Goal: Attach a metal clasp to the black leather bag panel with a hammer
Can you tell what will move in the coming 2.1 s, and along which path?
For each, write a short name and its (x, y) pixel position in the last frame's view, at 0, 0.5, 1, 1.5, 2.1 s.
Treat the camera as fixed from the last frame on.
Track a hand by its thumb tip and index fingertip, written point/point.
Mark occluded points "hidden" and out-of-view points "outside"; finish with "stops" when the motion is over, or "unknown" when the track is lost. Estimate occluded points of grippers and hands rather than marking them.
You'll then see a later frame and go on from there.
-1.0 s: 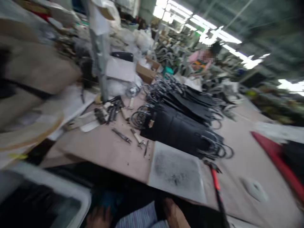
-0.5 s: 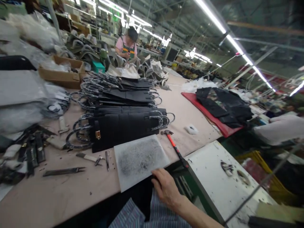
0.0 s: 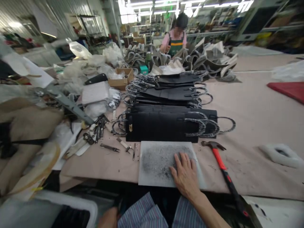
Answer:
black leather bag panel with handles: (164, 127) (164, 127) (164, 127) (164, 127) (160, 121)
pronged metal punch with white tape: (124, 145) (122, 143) (113, 139) (114, 151) (114, 151)
dark two-pronged steel punch: (110, 148) (107, 148) (101, 145) (104, 144) (107, 144)
right hand: (174, 167)/(176, 156) (174, 167)/(176, 155) (174, 166)/(176, 154) (173, 167)/(175, 155) (170, 150)/(163, 149)

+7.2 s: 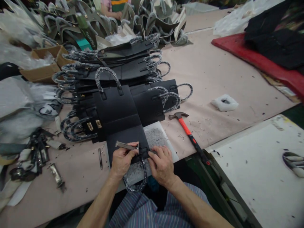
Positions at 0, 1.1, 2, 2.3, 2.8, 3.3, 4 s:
pronged metal punch with white tape: (127, 146) (127, 146) (131, 149) (134, 152) (134, 154) (134, 157) (137, 152)
left hand: (137, 149)/(136, 146) (138, 149)/(137, 145) (141, 151)/(139, 148) (144, 153)/(142, 150) (142, 153)/(143, 151) (142, 154)/(142, 152) (144, 151)/(145, 150)
right hand: (151, 159)/(148, 154) (152, 161)/(144, 155) (154, 163)/(145, 158) stops

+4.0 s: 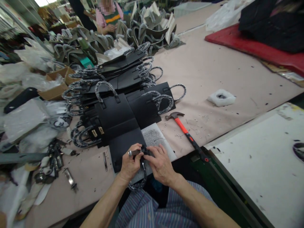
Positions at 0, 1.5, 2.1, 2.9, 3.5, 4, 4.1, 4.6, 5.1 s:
red and black claw hammer: (186, 132) (180, 151) (183, 140) (179, 142) stops
black leather bag panel with handles: (122, 129) (118, 135) (118, 135) (119, 134) (120, 133) stops
pronged metal punch with white tape: (134, 153) (138, 151) (139, 153) (92, 161) (97, 173) (99, 173) (101, 173) stops
left hand: (140, 152)/(141, 151) (140, 156)/(141, 154) (140, 157)/(141, 159) (104, 159)/(105, 157) (108, 169)/(108, 167) (109, 170)/(109, 168) stops
right hand: (151, 162)/(144, 157) (171, 178)/(176, 178) (180, 141)/(184, 146) (144, 157)/(139, 147) (144, 158)/(139, 147) (143, 157)/(139, 147) (144, 158)/(139, 147) (144, 158)/(139, 147) (168, 148)/(171, 138)

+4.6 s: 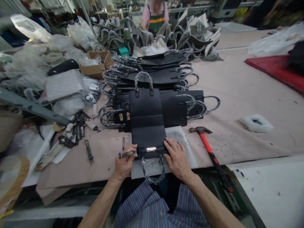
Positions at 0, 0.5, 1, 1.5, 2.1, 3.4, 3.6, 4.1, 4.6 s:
red and black claw hammer: (210, 151) (210, 151) (210, 151) (209, 151) (164, 161) (211, 154) stops
pronged metal punch with white tape: (127, 154) (127, 153) (128, 153) (131, 151) (137, 150) (136, 148) (134, 150) (112, 144) (111, 143)
left hand: (135, 153)/(135, 151) (135, 153)/(136, 152) (135, 153)/(136, 151) (136, 153)/(137, 151) (137, 154)/(140, 151) (138, 153)/(140, 149) (138, 152)/(139, 149) (119, 148)/(119, 147) (140, 152)/(143, 149)
right hand: (167, 153)/(164, 142) (198, 152)/(202, 143) (209, 151)/(211, 150) (204, 152)/(205, 151) (168, 162)/(172, 168) (193, 147)/(192, 140) (159, 156)/(157, 144) (157, 157)/(154, 149) (158, 152)/(156, 150)

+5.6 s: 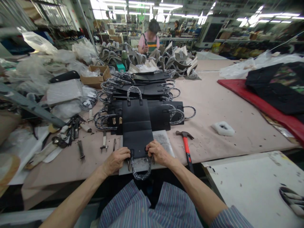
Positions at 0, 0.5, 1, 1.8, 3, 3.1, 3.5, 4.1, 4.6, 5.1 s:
dark two-pronged steel punch: (81, 150) (81, 150) (81, 150) (81, 150) (80, 152) (86, 149) (112, 139) (128, 144) (131, 147) (134, 145)
left hand: (123, 156)/(131, 159) (123, 158)/(132, 157) (123, 158)/(132, 156) (103, 145)/(105, 146) (87, 151)/(80, 153) unknown
right hand: (152, 153)/(150, 158) (150, 152)/(143, 154) (155, 157)/(148, 159) (155, 155)/(149, 144) (154, 154)/(148, 146) (155, 154)/(148, 146) (155, 154)/(149, 146) (155, 154)/(149, 145) (156, 154)/(149, 145) (165, 148)/(162, 140)

